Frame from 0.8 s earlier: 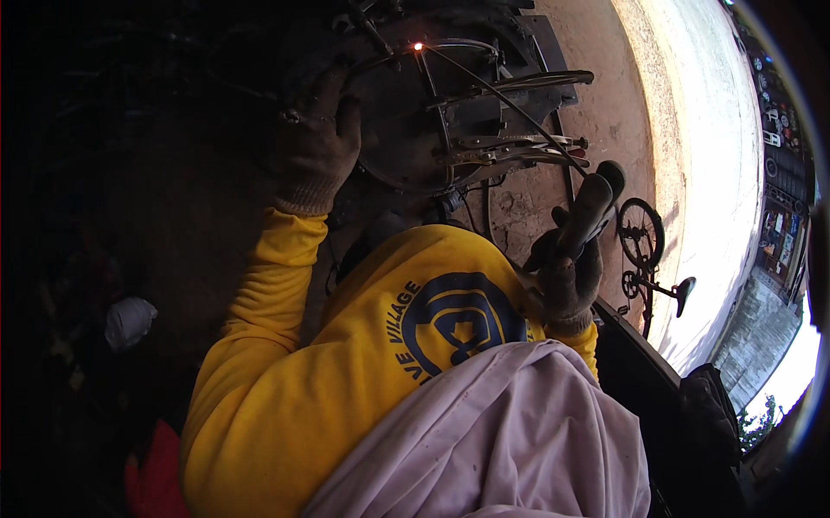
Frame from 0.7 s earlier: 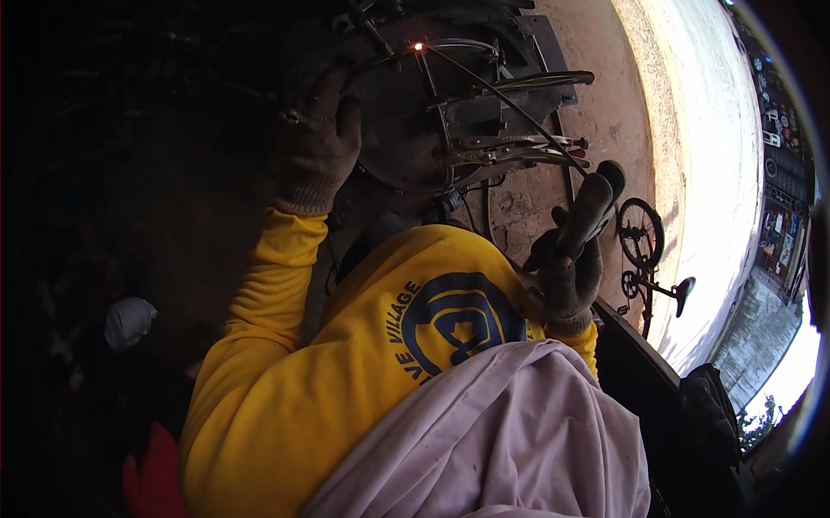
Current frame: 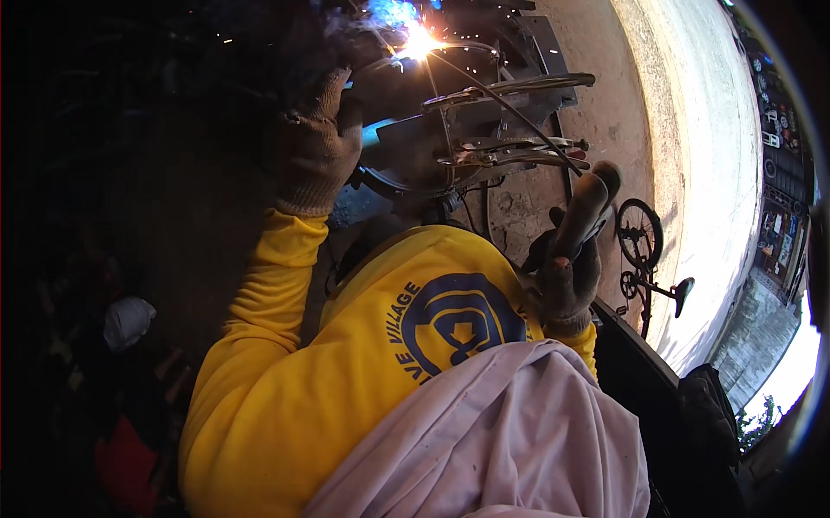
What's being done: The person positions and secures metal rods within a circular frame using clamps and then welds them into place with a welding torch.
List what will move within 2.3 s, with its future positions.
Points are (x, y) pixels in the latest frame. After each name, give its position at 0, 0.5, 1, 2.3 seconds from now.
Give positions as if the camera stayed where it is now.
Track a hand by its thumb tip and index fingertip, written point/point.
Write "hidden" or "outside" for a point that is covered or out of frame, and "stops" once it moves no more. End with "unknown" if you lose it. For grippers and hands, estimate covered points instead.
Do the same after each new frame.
welding electrode holder with electrode: (585, 210) (663, 225) (712, 211) hidden
short thin metal rod: (292, 118) (297, 116) (302, 112) (379, 237)
left hand: (355, 96)/(351, 71) (353, 101)/(353, 82) (354, 105)/(350, 104) (391, 255)/(378, 250)
right hand: (559, 261)/(562, 210) (625, 260)/(617, 207) (691, 216)/(690, 194) unknown

